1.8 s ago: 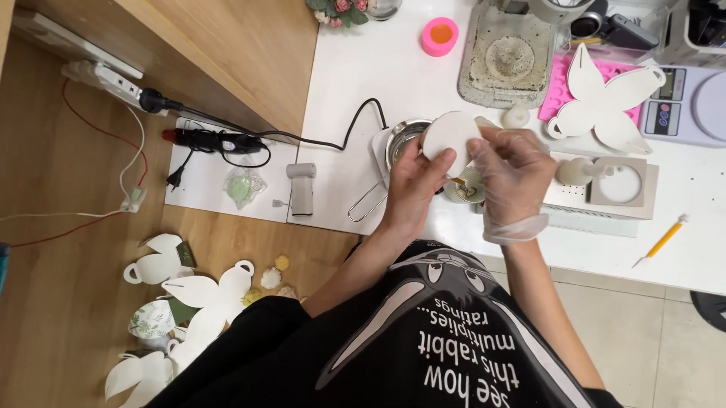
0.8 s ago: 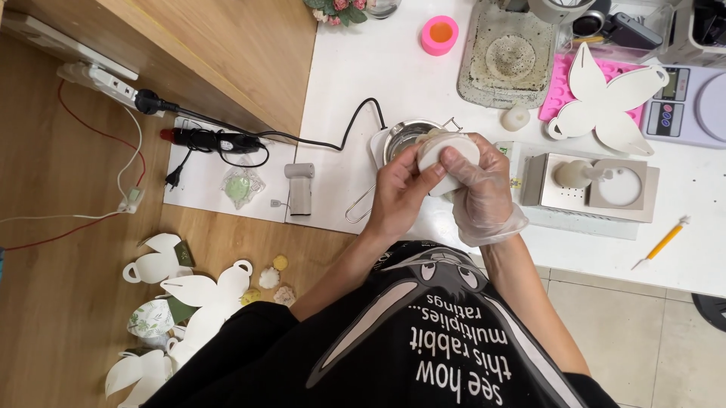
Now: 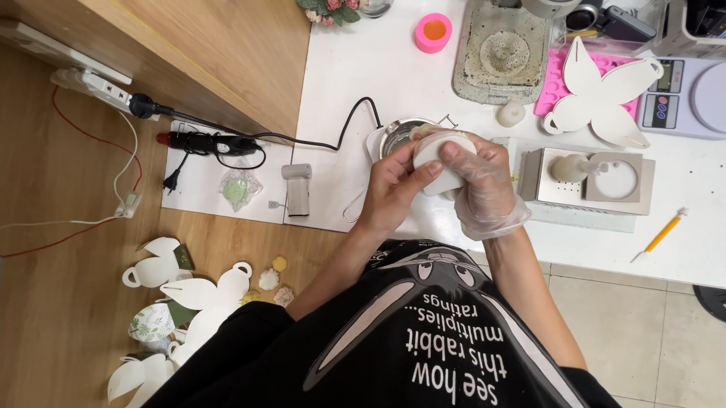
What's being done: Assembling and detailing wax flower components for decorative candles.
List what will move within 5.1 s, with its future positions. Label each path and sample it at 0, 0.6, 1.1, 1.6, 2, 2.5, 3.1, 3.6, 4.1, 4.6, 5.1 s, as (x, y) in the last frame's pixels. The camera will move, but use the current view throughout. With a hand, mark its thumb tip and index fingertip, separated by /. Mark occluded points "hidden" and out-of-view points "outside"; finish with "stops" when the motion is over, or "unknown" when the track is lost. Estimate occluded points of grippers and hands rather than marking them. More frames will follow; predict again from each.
white round silicone press mold half: (444, 161) (435, 154) (443, 157) (438, 152) (441, 156) (446, 159) (432, 146) (439, 150) (589, 149) (715, 275) (644, 260)
white petal mold half with wax petal: hidden hidden hidden hidden hidden hidden hidden hidden (462, 155) (482, 162) (476, 159)
left hand: (436, 165)/(443, 144) (424, 158)/(432, 138) (430, 159)/(438, 139) (426, 155)/(433, 135) (430, 159)/(437, 138) (434, 165)/(440, 142) (422, 151)/(430, 136) (425, 151)/(430, 145) (428, 137)/(458, 138) (447, 146)/(476, 147) (444, 146)/(470, 145)
right hand: (446, 147)/(427, 136) (438, 154)/(427, 137) (440, 148)/(429, 132) (441, 154)/(432, 136) (443, 139)/(433, 134) (436, 145)/(437, 136) (435, 153)/(429, 132) (418, 185)/(462, 111) (554, 159)/(555, 129) (713, 286)/(693, 267) (622, 246)/(631, 246)

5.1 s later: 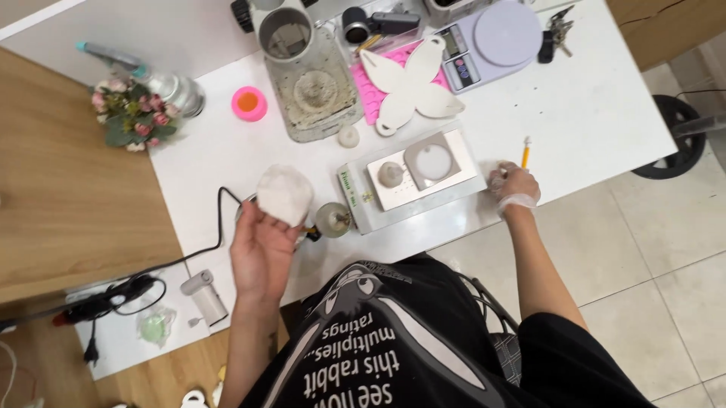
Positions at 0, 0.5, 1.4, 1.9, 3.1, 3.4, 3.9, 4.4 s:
white round silicone press mold half: (498, 180) (463, 167) stops
white petal mold half with wax petal: (285, 195) (256, 197) (211, 192) (194, 197) (227, 214) (228, 217) (229, 216) (208, 236)
yellow sculpting tool with white tips: (525, 158) (543, 146) (238, 234) (250, 235) (210, 150) (213, 151) (215, 153) (220, 194)
left hand: (243, 204)/(273, 186) (219, 211)/(247, 188) (176, 215)/(202, 183) (161, 220)/(185, 188) (186, 229)/(212, 196) (188, 230)/(217, 201) (190, 228)/(217, 201) (185, 237)/(205, 211)
right hand: (495, 170)/(503, 165) (535, 159)/(544, 165) (267, 212)/(252, 198) (265, 210)/(265, 202) (227, 149)/(227, 159) (236, 152)/(243, 167) (235, 151)/(238, 163) (244, 182)/(239, 182)

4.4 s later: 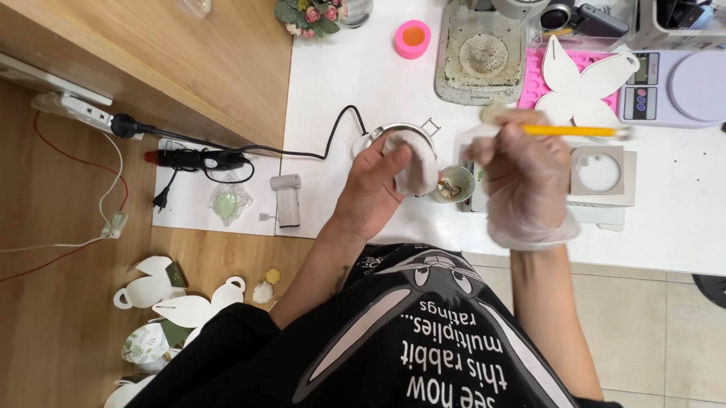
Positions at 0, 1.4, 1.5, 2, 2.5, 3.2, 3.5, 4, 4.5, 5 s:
white petal mold half with wax petal: (413, 161) (413, 174) (413, 174) (411, 175) (408, 177) (411, 179) (396, 169) (403, 159) (412, 162) (419, 161)
yellow sculpting tool with white tips: (558, 130) (502, 168) (502, 167) (497, 168) (493, 168) (491, 168) (508, 158) (522, 161) (552, 141) (542, 143)
left hand: (401, 151)/(417, 136) (417, 162)/(419, 155) (417, 162)/(419, 155) (422, 166)/(420, 158) (419, 167)/(420, 159) (428, 174)/(424, 166) (401, 156)/(406, 151) (393, 150)/(402, 135) (405, 151)/(413, 135) (410, 152)/(420, 136)
right hand: (508, 129)/(502, 127) (466, 163)/(469, 164) (465, 162)/(469, 163) (462, 161)/(468, 162) (458, 163)/(464, 165) (458, 163)/(463, 162) (477, 146)/(473, 146) (483, 149)/(477, 141) (484, 141)/(483, 148) (475, 139)/(473, 150)

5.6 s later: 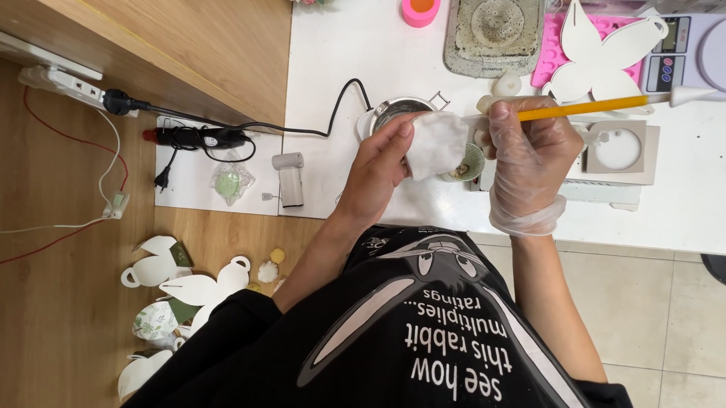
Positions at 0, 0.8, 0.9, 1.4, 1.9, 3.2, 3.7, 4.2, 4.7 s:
white petal mold half with wax petal: (437, 145) (442, 151) (443, 151) (445, 151) (439, 145) (432, 133) (428, 125) (426, 127) (423, 127)
yellow sculpting tool with white tips: (571, 110) (562, 101) (554, 96) (572, 112) (607, 117) (584, 114) (594, 133) (582, 134) (580, 137)
left hand: (406, 124)/(436, 116) (415, 128)/(443, 124) (416, 128)/(446, 125) (423, 132)/(445, 122) (428, 133)/(442, 115) (432, 129)/(431, 106) (429, 118)/(436, 97) (431, 122)/(425, 99) (428, 120)/(420, 99)
right hand: (499, 105)/(497, 115) (487, 112)/(486, 115) (486, 113)/(485, 117) (497, 116)/(497, 123) (537, 109)/(524, 118) (511, 113)/(509, 127) (530, 120)/(518, 133) (515, 122)/(510, 135) (512, 126)/(508, 138)

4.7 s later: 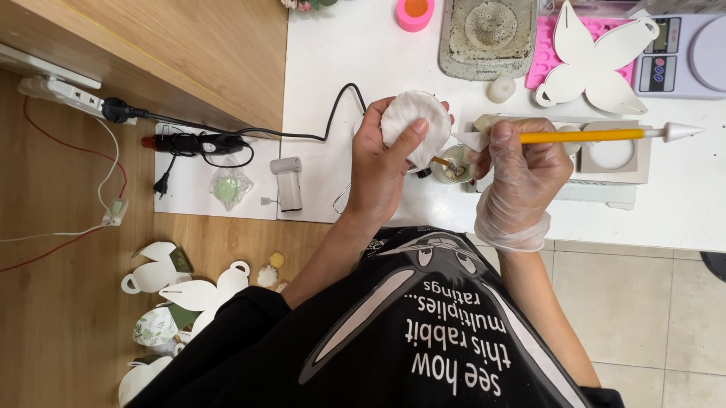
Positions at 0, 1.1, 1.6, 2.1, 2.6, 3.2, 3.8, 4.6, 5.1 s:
white petal mold half with wax petal: (416, 128) (419, 123) (424, 123) (426, 122) (428, 124) (423, 115) (424, 114) (441, 130) (442, 134)
yellow sculpting tool with white tips: (571, 136) (561, 134) (566, 138) (561, 129) (562, 118) (545, 134) (552, 143) (563, 135) (554, 129)
left hand: (421, 121)/(413, 101) (422, 116)/(413, 96) (419, 114)/(417, 95) (418, 115)/(417, 96) (418, 116)/(418, 100) (406, 108)/(411, 90) (406, 107)/(411, 89) (425, 121)/(432, 102) (414, 117)/(430, 105)
right hand: (504, 126)/(500, 138) (495, 116)/(490, 127) (503, 117)/(495, 121) (494, 113)/(488, 116) (491, 112)/(487, 120) (485, 126)/(477, 132) (491, 134)/(485, 143) (502, 123)/(495, 126) (516, 124)/(504, 119)

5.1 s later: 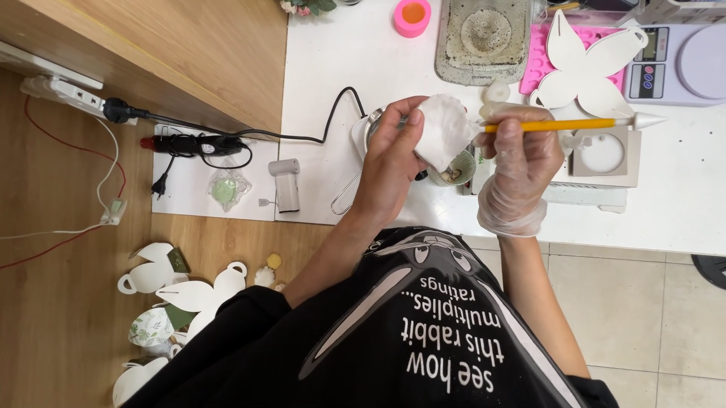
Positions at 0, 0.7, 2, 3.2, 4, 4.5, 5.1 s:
white petal mold half with wax petal: (442, 131) (441, 144) (450, 159) (449, 161) (444, 150) (439, 147) (429, 147)
yellow sculpting tool with white tips: (551, 126) (534, 118) (528, 111) (523, 102) (494, 126) (501, 148) (491, 151)
left hand: (415, 113)/(431, 103) (406, 105)/(442, 112) (424, 103)/(460, 130) (426, 96)/(460, 136) (420, 98)/(451, 119) (414, 103)/(444, 115) (409, 112)/(434, 114)
right hand: (514, 121)/(503, 117) (495, 125)/(488, 122) (493, 126)/(489, 124) (490, 128)/(486, 130) (465, 142)/(463, 107) (459, 147)/(463, 121) (461, 152)/(453, 129)

